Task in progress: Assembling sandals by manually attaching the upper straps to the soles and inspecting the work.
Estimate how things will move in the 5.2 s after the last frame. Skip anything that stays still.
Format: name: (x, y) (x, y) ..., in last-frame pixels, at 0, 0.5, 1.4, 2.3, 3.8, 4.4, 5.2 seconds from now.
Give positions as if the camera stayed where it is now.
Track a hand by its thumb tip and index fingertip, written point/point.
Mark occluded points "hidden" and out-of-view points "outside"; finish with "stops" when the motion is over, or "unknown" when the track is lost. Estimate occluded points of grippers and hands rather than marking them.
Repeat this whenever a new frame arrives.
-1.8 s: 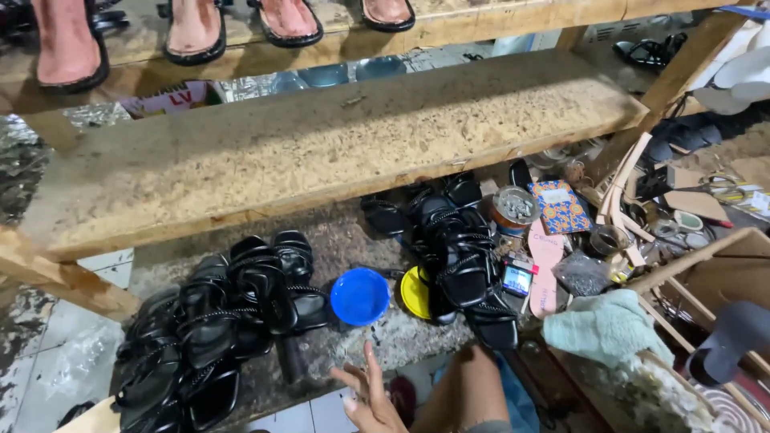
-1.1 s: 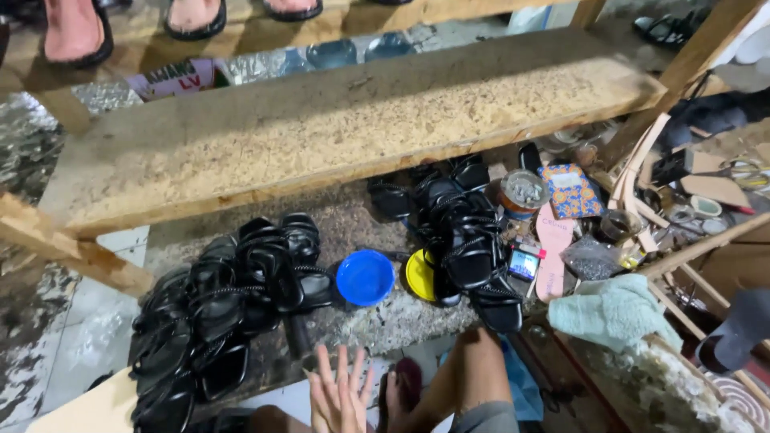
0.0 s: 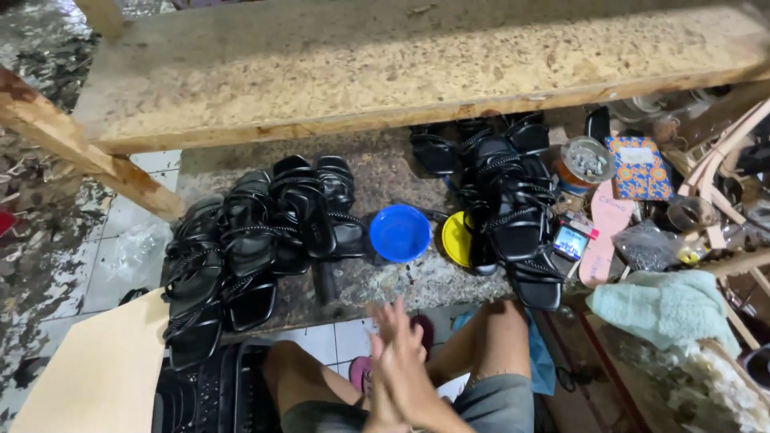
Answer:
black strappy sandal with pink underside: (304, 209) (304, 209) (431, 343) (364, 391) (382, 401) (388, 400) (396, 400)
left hand: (366, 337)/(382, 311) (313, 242)/(320, 252) (398, 422)/(406, 398) (356, 384)/(355, 336) outside/(361, 356) outside/(384, 353) outside/(386, 360)
right hand: (385, 343)/(406, 289) (385, 356)/(409, 314) (434, 322)/(465, 256) (390, 266)/(395, 229) (410, 414)/(392, 360) outside/(404, 400) outside/(400, 405)

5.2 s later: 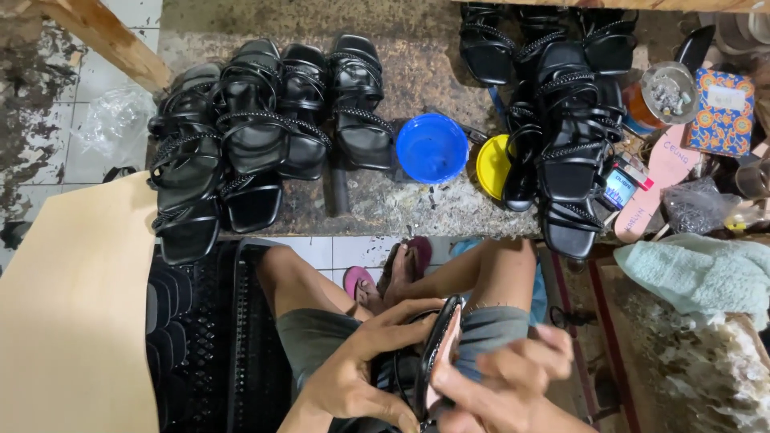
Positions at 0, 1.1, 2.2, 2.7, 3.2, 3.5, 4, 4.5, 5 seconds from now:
black strappy sandal with pink underside: (438, 361) (427, 364) (414, 361) (414, 360) (414, 358) (413, 361) (407, 361) (372, 337) (361, 337)
left hand: (410, 421)/(437, 320) (409, 400)/(437, 314) (409, 349)/(429, 280) (411, 344)/(431, 283) (412, 344)/(432, 284) (413, 347)/(436, 287) (386, 338)/(418, 300) (325, 320)/(372, 308) (327, 363)/(351, 321)
right hand: (449, 416)/(438, 363) (459, 409)/(450, 330) (429, 411)/(432, 351) (430, 393)/(429, 341) (432, 389)/(427, 337) (436, 382)/(436, 322) (449, 325)/(474, 260) (428, 286)/(463, 208) (436, 186)/(439, 172)

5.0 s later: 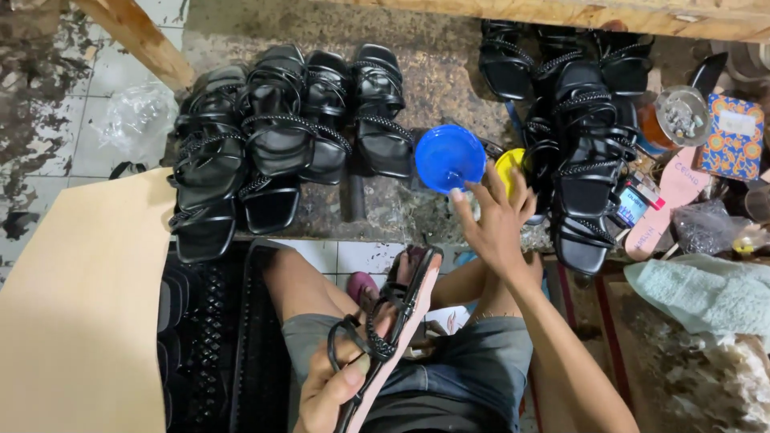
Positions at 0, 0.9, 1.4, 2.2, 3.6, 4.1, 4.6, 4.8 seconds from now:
black strappy sandal with pink underside: (387, 343) (434, 360) (424, 350) (400, 341) (441, 353) (442, 353) (406, 341) (410, 335)
left hand: (354, 368)/(377, 326) (392, 396)/(430, 351) (386, 388)/(422, 336) (370, 357)/(407, 311) (412, 376)/(450, 331) (411, 377)/(448, 330) (391, 331)/(423, 297) (384, 327)/(420, 302)
right hand: (456, 195)/(459, 181) (463, 400)/(446, 352) (449, 391)/(439, 338) (470, 247)/(470, 220) (478, 410)/(457, 355) (475, 412)/(456, 363) (473, 258)/(477, 231) (442, 185)/(452, 167)

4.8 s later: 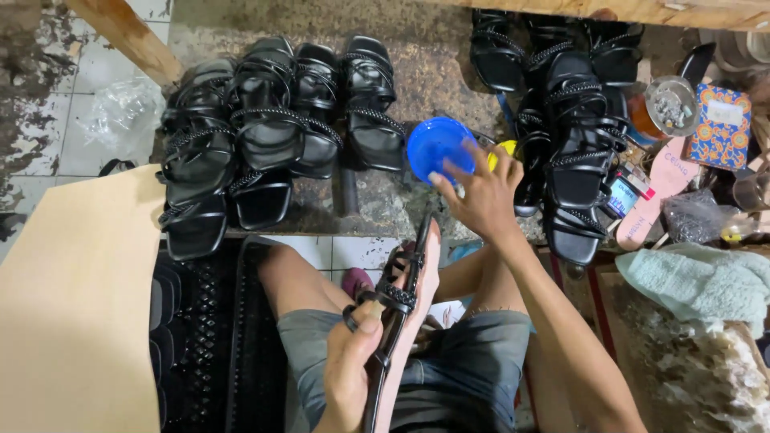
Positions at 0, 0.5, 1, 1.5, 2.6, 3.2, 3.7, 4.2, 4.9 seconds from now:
black strappy sandal with pink underside: (403, 325) (411, 313) (438, 329) (440, 330) (433, 321) (434, 321) (426, 319) (389, 315) (423, 310)
left hand: (377, 316)/(413, 292) (387, 307)/(425, 282) (402, 341)/(419, 317) (406, 337)/(426, 325) (406, 330)/(439, 303) (404, 335)/(411, 313) (398, 315)/(425, 331) (345, 301)/(380, 283) (396, 298)/(423, 304)
right hand: (435, 178)/(445, 160) (493, 310)/(475, 276) (464, 384)/(454, 323) (461, 385)/(451, 326) (444, 396)/(438, 336) (445, 419)/(431, 365) (446, 350)/(435, 302) (437, 183)/(445, 165) (437, 401)/(417, 353)

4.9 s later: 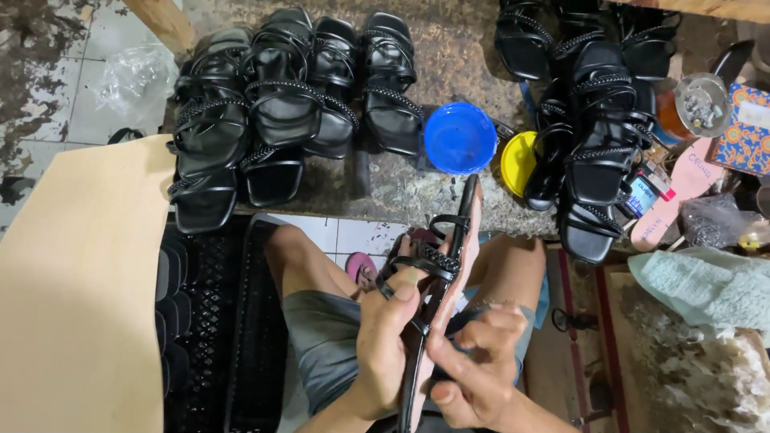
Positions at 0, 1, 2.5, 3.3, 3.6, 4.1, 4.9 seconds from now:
black strappy sandal with pink underside: (438, 301) (443, 300) (399, 257) (442, 270) (442, 269) (447, 280) (439, 284)
left hand: (411, 287)/(437, 294) (420, 296)/(453, 259) (361, 248)/(391, 223) (397, 256)/(429, 237) (400, 253)/(432, 231) (420, 258)/(446, 240) (413, 253)/(442, 242)
right hand: (448, 394)/(428, 343) (461, 415)/(431, 372) (475, 214)/(455, 208) (431, 400)/(417, 336) (422, 406)/(413, 342) (420, 421)/(409, 357) (412, 407)/(407, 342)

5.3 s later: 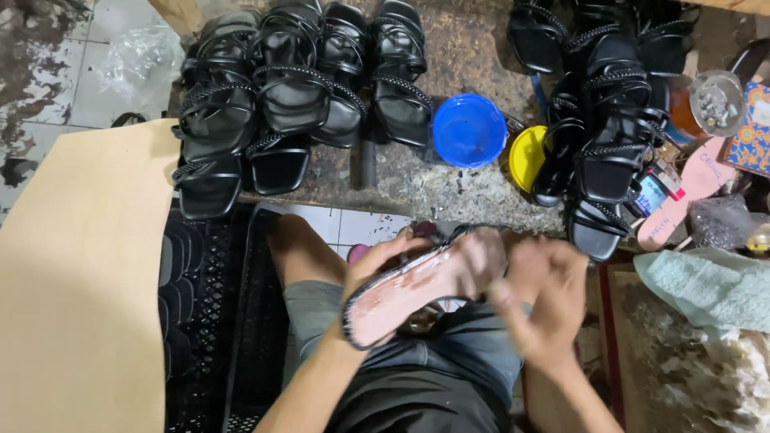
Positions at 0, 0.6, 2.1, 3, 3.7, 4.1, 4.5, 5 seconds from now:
black strappy sandal with pink underside: (421, 284) (382, 262) (440, 321) (449, 333) (449, 350) (418, 334) (412, 332) (446, 335)
left hand: (402, 238)/(432, 243) (361, 260)/(346, 235) (450, 338)/(436, 294) (458, 344)/(450, 305) (464, 359)/(461, 271) (431, 320)/(424, 283) (429, 322)/(422, 261) (437, 353)/(453, 290)
right hand: (492, 288)/(509, 264) (475, 256)/(498, 195) (469, 376)/(457, 301) (480, 382)/(465, 313) (471, 400)/(451, 310) (461, 170)/(475, 141) (485, 177)/(464, 184) (474, 380)/(462, 308)

